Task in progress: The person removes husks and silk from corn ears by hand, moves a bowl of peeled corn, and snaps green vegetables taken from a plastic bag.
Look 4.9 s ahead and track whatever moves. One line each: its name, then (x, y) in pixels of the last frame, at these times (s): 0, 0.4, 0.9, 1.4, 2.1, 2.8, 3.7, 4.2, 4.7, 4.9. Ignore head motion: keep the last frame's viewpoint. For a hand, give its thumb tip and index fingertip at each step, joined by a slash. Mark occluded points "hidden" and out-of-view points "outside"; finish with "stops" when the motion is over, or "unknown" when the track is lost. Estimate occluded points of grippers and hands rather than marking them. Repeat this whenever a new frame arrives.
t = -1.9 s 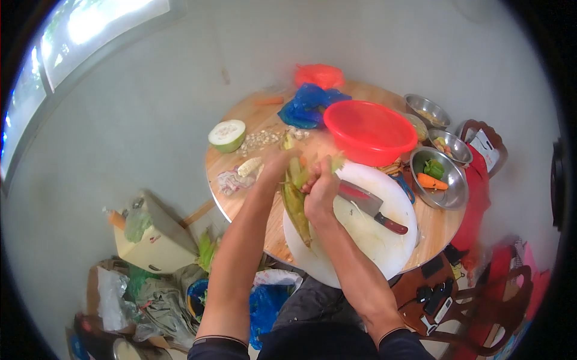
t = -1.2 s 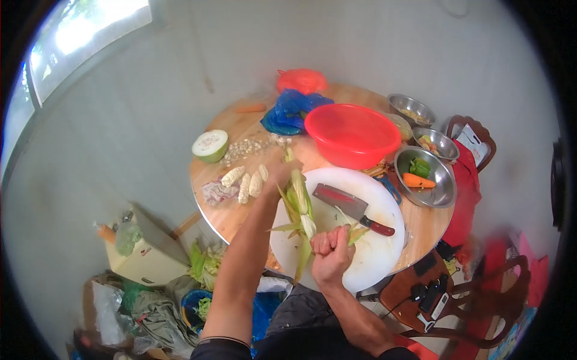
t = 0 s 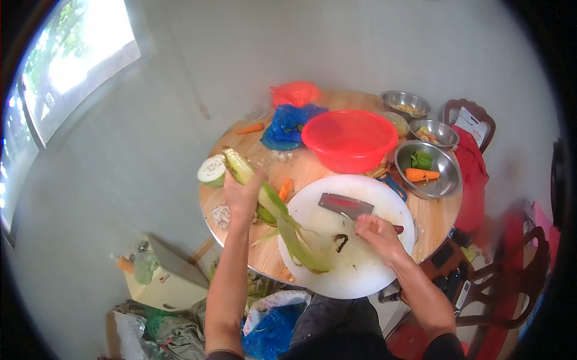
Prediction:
ear of corn: (255, 184) (284, 187) (295, 185) (286, 186) (286, 186) (268, 192) (211, 177) (244, 195) (300, 209) (301, 209)
green corn husks: (293, 236) (304, 240) (305, 244) (304, 240) (297, 234) (289, 243) (244, 222) (248, 245) (290, 264) (293, 265)
left hand: (263, 169)/(250, 162) (301, 187)/(293, 178) (313, 194)/(303, 172) (294, 185)/(289, 165) (290, 177)/(287, 164) (257, 163)/(259, 168) (206, 147)/(209, 154) (252, 182)/(245, 172) (285, 181)/(306, 183) (289, 180)/(308, 187)
right hand: (354, 228)/(352, 225) (293, 165)/(290, 158) (298, 155)/(294, 155) (326, 159)/(316, 159) (333, 160)/(321, 163) (336, 234)/(331, 242) (317, 218)/(307, 229) (315, 205)/(302, 204) (309, 191)/(313, 183) (314, 190)/(316, 184)

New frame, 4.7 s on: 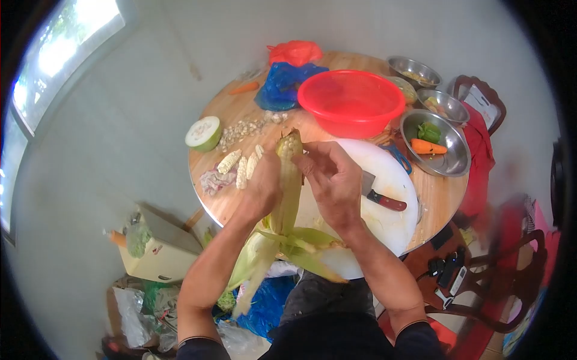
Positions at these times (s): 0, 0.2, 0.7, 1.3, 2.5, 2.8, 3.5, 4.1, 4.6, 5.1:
ear of corn: (288, 180) (290, 180) (289, 184) (291, 189) (279, 176) (273, 154) (271, 158) (267, 159) (259, 146) (258, 146)
green corn husks: (275, 245) (278, 246) (278, 247) (282, 251) (285, 233) (284, 210) (289, 212) (289, 218) (285, 197) (290, 204)
left hand: (270, 145)/(297, 148) (275, 144)/(299, 152) (279, 160)/(281, 141) (278, 166)/(288, 149) (295, 143)/(292, 142) (279, 121)/(281, 125) (265, 121)/(263, 125) (265, 121)/(260, 121) (240, 126)/(259, 131) (236, 130)/(255, 128)
right hand: (299, 158)/(305, 148) (305, 157)/(308, 150) (306, 170)/(307, 166) (317, 165)/(311, 168) (337, 156)/(322, 157) (341, 142)/(336, 163) (351, 221)/(344, 236) (293, 206)/(307, 206) (293, 201)/(298, 201) (292, 210)/(307, 201)

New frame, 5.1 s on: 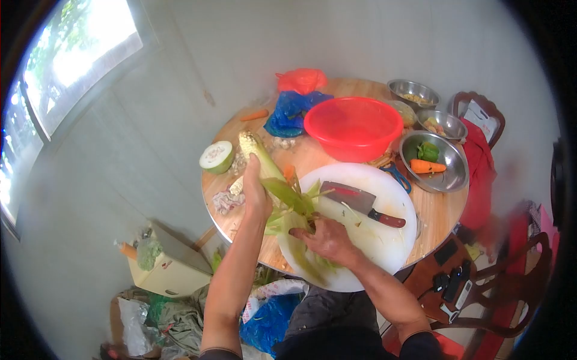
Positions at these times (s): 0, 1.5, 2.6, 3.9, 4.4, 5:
ear of corn: (268, 169) (288, 176) (261, 180) (256, 183) (253, 178) (250, 175)
green corn husks: (296, 220) (294, 241) (277, 237) (277, 256) (278, 254) (293, 246)
left hand: (249, 154)/(265, 153) (277, 173)/(288, 165) (267, 165)/(265, 167) (270, 168)/(261, 169) (269, 178)/(271, 180) (254, 163)/(260, 166)
right hand: (297, 226)/(312, 218) (301, 146)/(301, 146) (308, 184)/(303, 194) (280, 236)/(280, 213) (273, 224)/(282, 200) (302, 226)/(309, 214)

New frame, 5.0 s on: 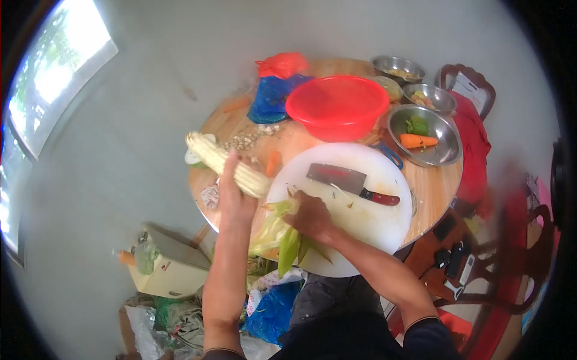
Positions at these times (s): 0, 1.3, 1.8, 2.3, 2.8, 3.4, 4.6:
ear of corn: (229, 166) (186, 254) (219, 263) (277, 247) (270, 249) (275, 250) (275, 242)
left hand: (231, 152)/(238, 155) (182, 254)/(193, 248) (205, 269)/(229, 256) (290, 266)/(275, 250) (283, 265)/(271, 247) (287, 265)/(275, 245) (290, 267)/(276, 240)
right hand: (291, 213)/(297, 200) (288, 246)/(285, 243) (235, 242)/(234, 233) (280, 232)/(277, 217) (277, 254)/(274, 247) (283, 242)/(279, 232) (293, 227)/(297, 226)

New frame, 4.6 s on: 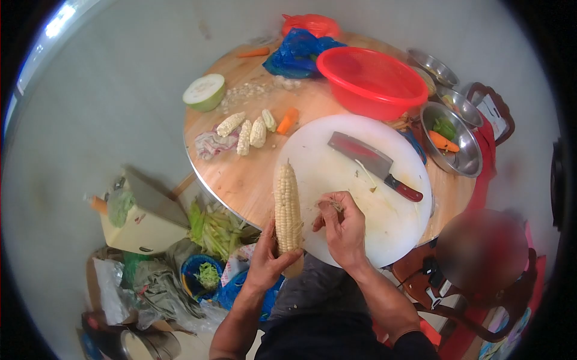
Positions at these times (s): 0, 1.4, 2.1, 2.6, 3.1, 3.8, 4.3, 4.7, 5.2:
ear of corn: (288, 218) (297, 220) (297, 227) (296, 225) (296, 226) (300, 229) (297, 230) (287, 230) (289, 236)
left hand: (304, 254)/(287, 214) (311, 256)/(294, 217) (306, 263)/(302, 223) (305, 256)/(296, 222) (259, 233)/(295, 219) (273, 236)/(302, 227) (272, 231)/(305, 228) (261, 228)/(299, 222) (267, 230)/(300, 228)
right hand: (319, 204)/(321, 204) (309, 204)/(320, 209) (327, 191)/(325, 191) (313, 217)/(320, 217) (304, 232)/(318, 224) (317, 204)/(322, 207) (323, 195)/(327, 202) (320, 207)/(322, 213) (331, 192)/(327, 206)

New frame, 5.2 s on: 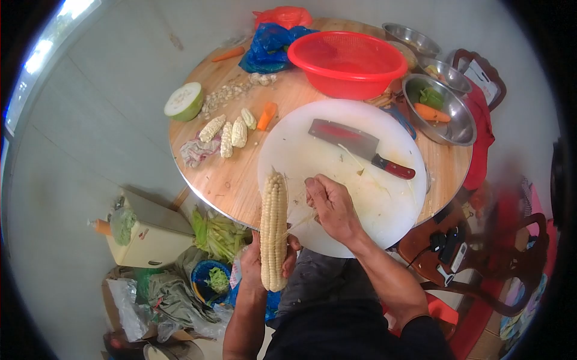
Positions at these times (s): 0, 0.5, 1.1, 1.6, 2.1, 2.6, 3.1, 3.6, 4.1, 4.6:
left hand: (251, 228)/(284, 222) (255, 229)/(290, 228) (243, 227)/(280, 221) (254, 229)/(291, 232) (251, 228)/(281, 227) (261, 231)/(287, 229) (257, 228)/(283, 223) (252, 227)/(273, 218) (253, 231)/(273, 215) (251, 223)/(265, 207)
right hand: (309, 181)/(309, 196) (295, 177)/(292, 178) (307, 219)/(306, 232) (296, 184)/(297, 183) (284, 216)/(296, 210) (302, 185)/(308, 194) (293, 213)/(302, 217) (284, 241)/(296, 234) (288, 278)/(295, 274) (278, 233)/(285, 225)

